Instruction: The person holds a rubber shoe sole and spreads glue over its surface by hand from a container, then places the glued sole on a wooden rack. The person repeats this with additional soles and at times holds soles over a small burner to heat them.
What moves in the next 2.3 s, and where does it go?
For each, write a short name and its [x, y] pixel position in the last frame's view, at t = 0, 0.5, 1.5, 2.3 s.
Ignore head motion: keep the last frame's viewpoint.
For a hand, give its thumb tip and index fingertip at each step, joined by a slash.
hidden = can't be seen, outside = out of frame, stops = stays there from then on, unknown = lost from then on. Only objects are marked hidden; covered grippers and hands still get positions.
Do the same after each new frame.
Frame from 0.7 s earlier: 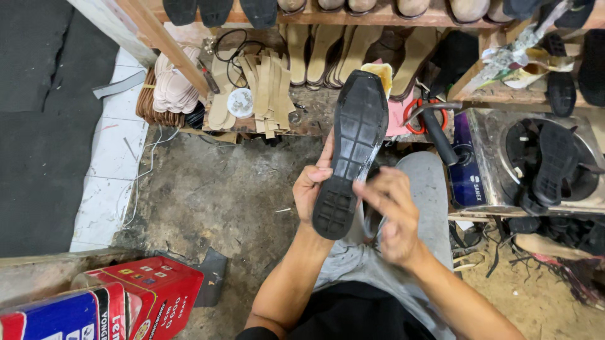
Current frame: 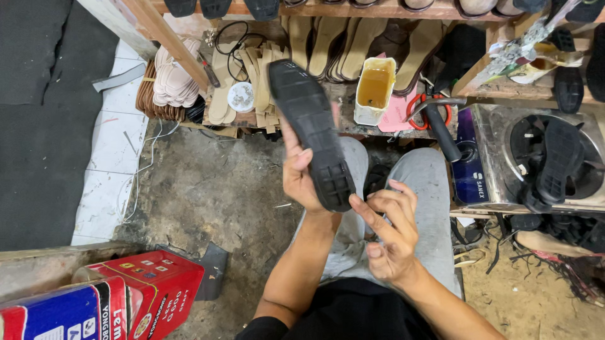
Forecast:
black rubber shoe sole: [311, 134] [283, 176] [315, 208] [310, 202]
left hand: [308, 154]/[290, 97] [281, 171]/[277, 132] [287, 165]/[338, 144] [292, 166]/[316, 146]
right hand: [368, 243]/[353, 197] [368, 180]/[377, 124] [423, 175]/[364, 153] [374, 191]/[349, 175]

